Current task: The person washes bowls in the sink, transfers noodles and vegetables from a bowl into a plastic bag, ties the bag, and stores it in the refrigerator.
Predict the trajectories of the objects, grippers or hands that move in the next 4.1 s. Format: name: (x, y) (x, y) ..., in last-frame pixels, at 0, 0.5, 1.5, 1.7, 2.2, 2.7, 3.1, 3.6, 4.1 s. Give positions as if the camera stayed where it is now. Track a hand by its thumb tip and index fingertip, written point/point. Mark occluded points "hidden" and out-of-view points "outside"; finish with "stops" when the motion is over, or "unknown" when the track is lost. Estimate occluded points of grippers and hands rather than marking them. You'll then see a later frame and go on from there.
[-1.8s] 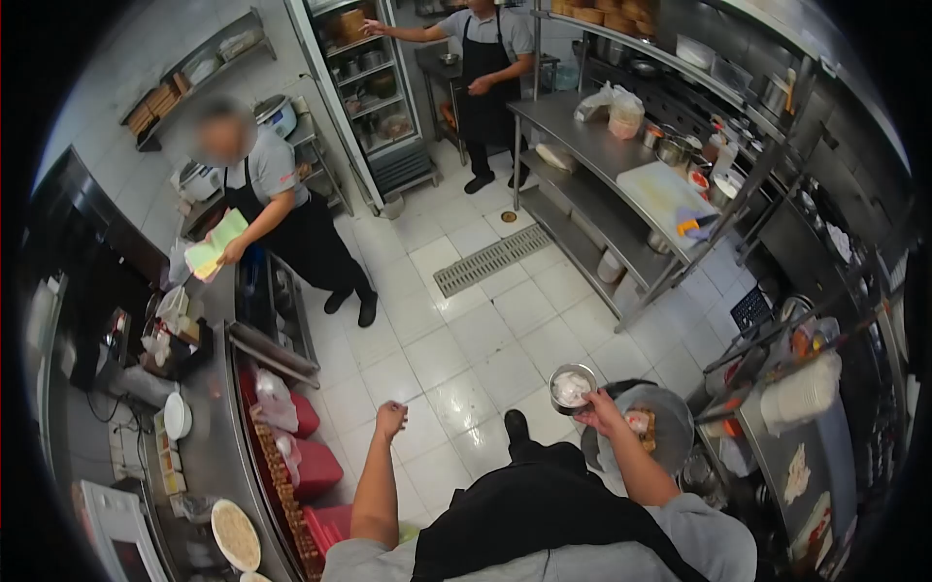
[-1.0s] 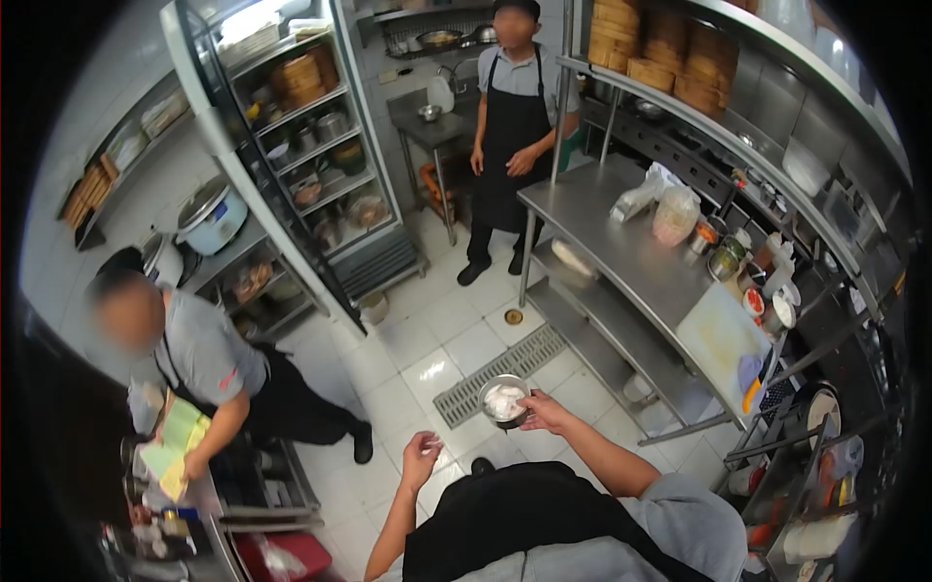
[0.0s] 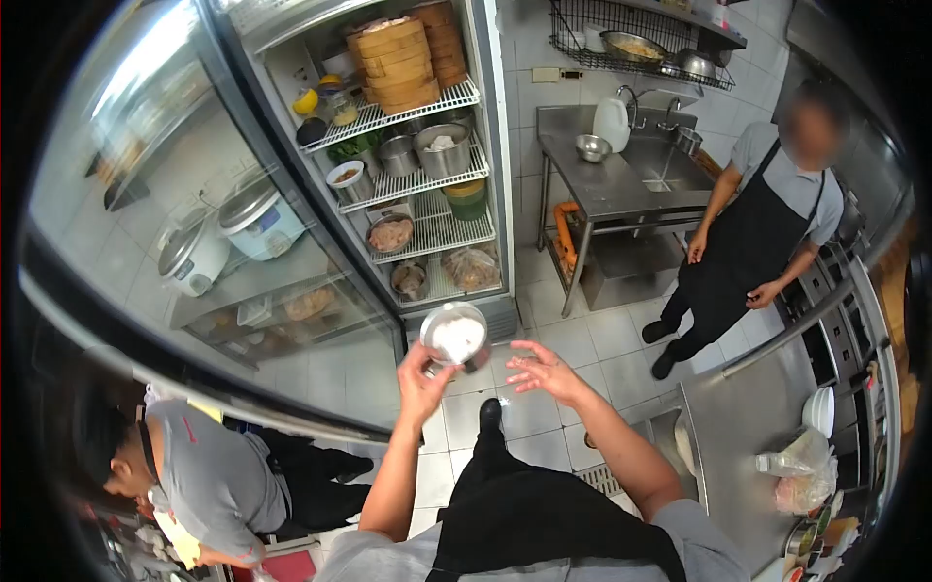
small steel bowl of white food: (454, 336) (383, 170) (450, 152) (453, 148) (462, 142) stops
tall steel pot of white pieces: (443, 150) (443, 150) (472, 194) (455, 178) (409, 154) (416, 151) (422, 151) (429, 146) (417, 149)
left hand: (456, 365)/(439, 359) (386, 185)/(374, 188) (450, 156)/(440, 154) (439, 152)/(435, 141) (391, 162)/(389, 153) (390, 166)/(384, 152) (411, 173)/(398, 146) (425, 175)/(400, 144) (420, 176)/(401, 147)
right hand: (518, 358)/(514, 343) (451, 166)/(462, 147) (493, 202)/(507, 203) (481, 186)/(491, 185) (430, 158)/(439, 154) (432, 158)/(446, 155) (433, 161)/(440, 147) (434, 171)/(442, 157) (433, 163)/(441, 152)

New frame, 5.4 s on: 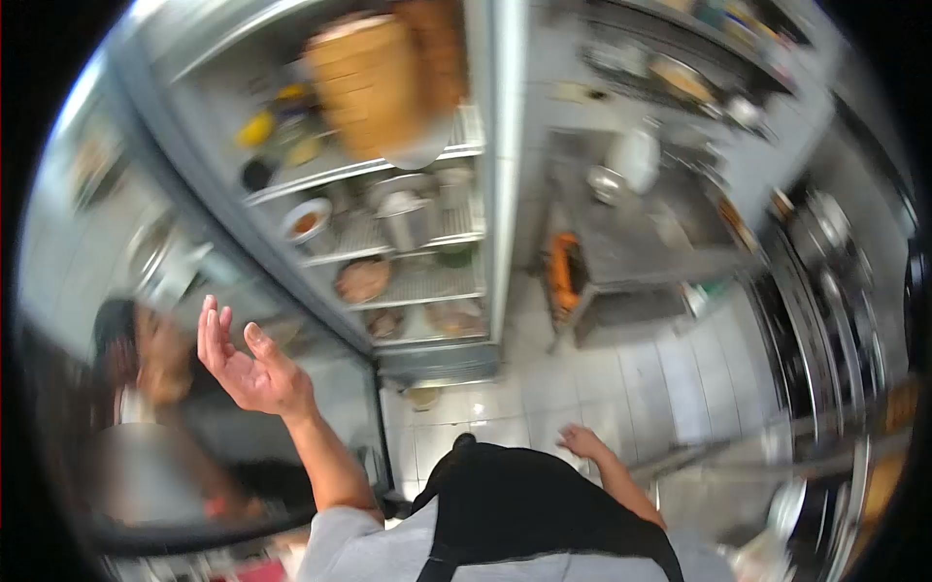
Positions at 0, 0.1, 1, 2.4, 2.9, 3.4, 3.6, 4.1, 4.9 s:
glass refrigerator door: (197, 349) (197, 349) (229, 460) (368, 240) (390, 222) (395, 229) (407, 242) (407, 242) hidden
left hand: (246, 322)/(211, 310) (199, 491)/(161, 492) (197, 573)/(163, 565) (476, 391)/(468, 369) (508, 316)/(508, 287) (534, 308)/(529, 283) (556, 347)/(555, 333) (539, 379)/(529, 381) (589, 201)/(581, 203)
right hand: (556, 442)/(562, 430) (574, 449)/(578, 443) (510, 444)/(507, 440) (539, 432)/(546, 420) (574, 485)/(579, 485) (602, 449)/(604, 448) (638, 418)/(636, 415) (692, 332)/(687, 330) (706, 200)/(709, 191)

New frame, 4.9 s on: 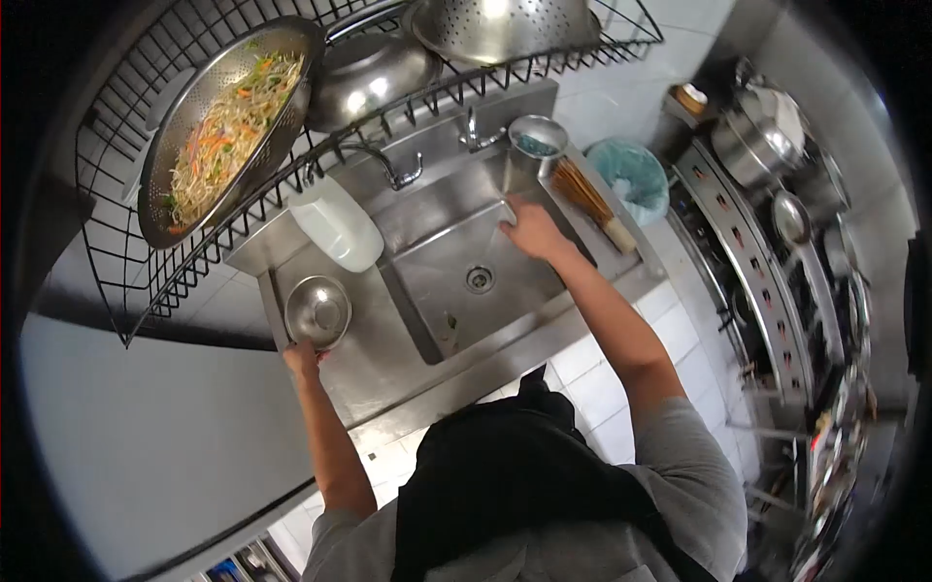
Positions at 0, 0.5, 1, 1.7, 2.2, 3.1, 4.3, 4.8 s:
empty steel bowl: (317, 311) (339, 311) (503, 203) (494, 199) (470, 242) (460, 218) (313, 321) (286, 283)
empty steel bowl: hidden (317, 312) (317, 312) (317, 312) (317, 312) (455, 282) hidden hidden
left hand: (307, 333)/(306, 331) (313, 341)/(307, 336) (477, 210)/(477, 207) (472, 192)/(470, 168) (408, 271)/(418, 279) (433, 301)/(432, 301) (311, 345)/(303, 341) (334, 370)/(336, 362)
right hand: (503, 224)/(512, 194) (490, 166)/(487, 166) (496, 203)/(492, 192) (465, 199)/(457, 204) (493, 248)/(484, 251) (473, 216)/(468, 208) (444, 246)/(441, 252) (483, 168)/(482, 168)

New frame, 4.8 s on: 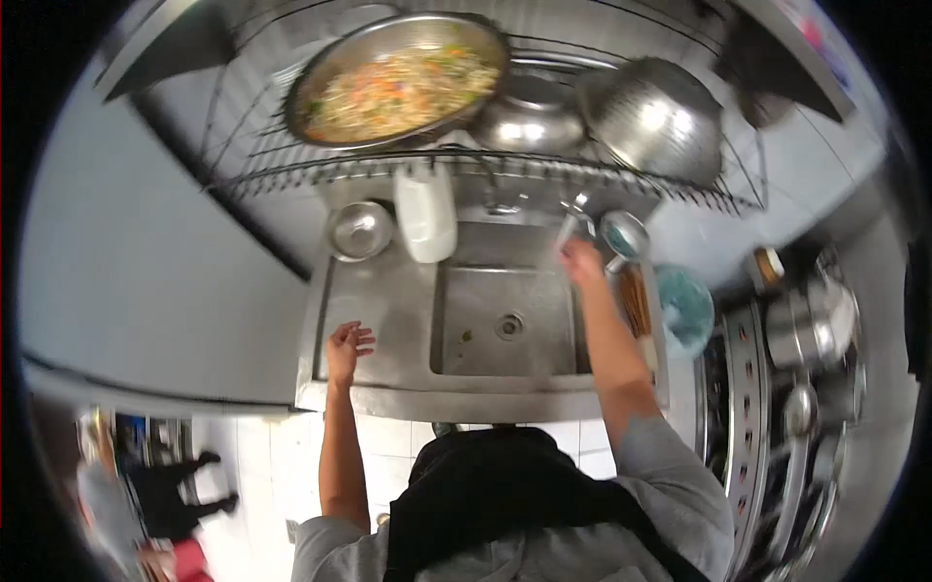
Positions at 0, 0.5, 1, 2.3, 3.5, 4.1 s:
glass refrigerator door: hidden (135, 438) (134, 436) (110, 493) (123, 458) (104, 441)
steel bowl of noodles and vegetables: hidden hidden hidden hidden (193, 438) (225, 254)
left hand: (355, 325)/(360, 319) (192, 441)/(198, 430) (69, 392)/(75, 388) unknown
right hand: (570, 236)/(570, 235) (598, 218)/(588, 214) (507, 342)/(509, 338) (164, 361)/(168, 350) (200, 424)/(202, 421) (245, 276)/(265, 266)

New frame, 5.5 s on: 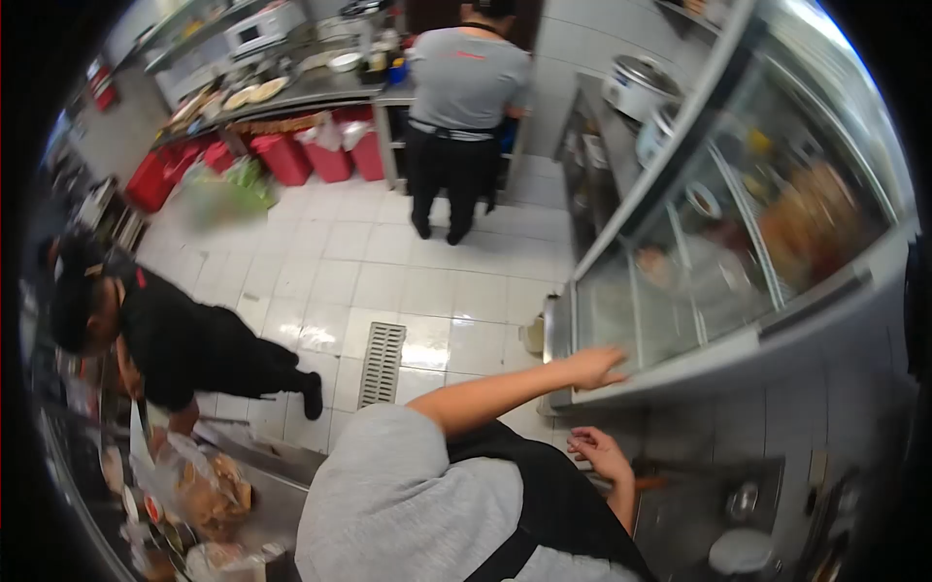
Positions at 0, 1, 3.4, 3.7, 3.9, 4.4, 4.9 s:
left hand: (624, 378)/(621, 356) (368, 345)/(364, 353) (172, 246)/(173, 251) (171, 261)/(173, 264) (163, 262)/(164, 270) (129, 247)/(130, 254) (123, 260)/(124, 268)
right hand: (575, 439)/(573, 430) (514, 330)/(518, 334) (232, 183)/(233, 184) (176, 183)/(178, 185) (173, 188)/(175, 190) (184, 195)/(186, 195) (130, 203)/(131, 204)

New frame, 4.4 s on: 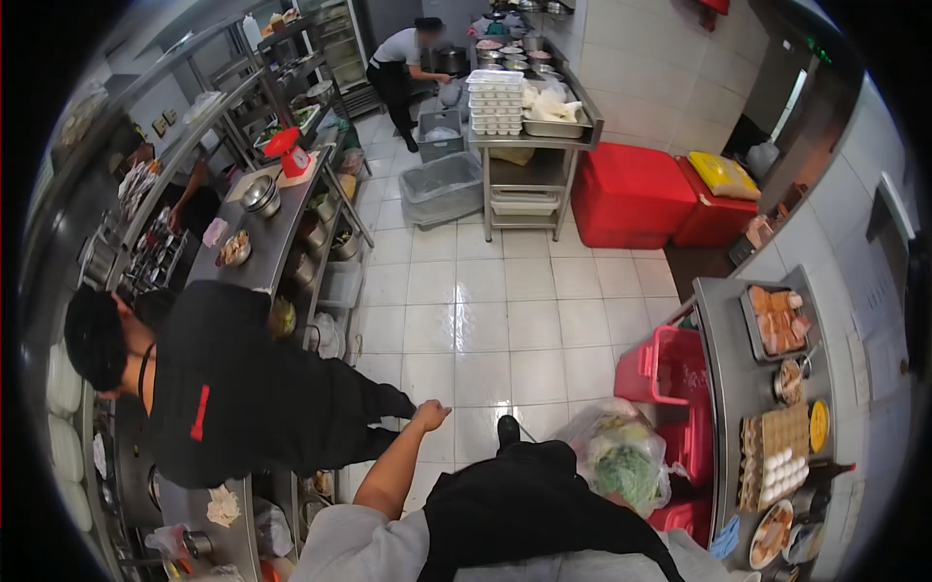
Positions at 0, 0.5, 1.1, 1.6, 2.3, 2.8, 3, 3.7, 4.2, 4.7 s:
left hand: (450, 406)/(439, 409) (432, 352)/(419, 361) (424, 243)/(416, 249) (403, 251)/(402, 256) (405, 172)/(401, 177) (407, 198)/(407, 200) (406, 174)/(402, 180) (402, 191)/(402, 190) (418, 177)/(423, 176) (450, 190)/(441, 194)
right hand: (593, 504)/(595, 504) (563, 285)/(562, 290) (550, 378)/(551, 381) (545, 212)/(542, 214) (494, 208)/(494, 213) (488, 219)/(492, 225) (489, 202)/(489, 207) (487, 219)/(489, 228) (454, 266)/(453, 277) (466, 301)/(470, 307)

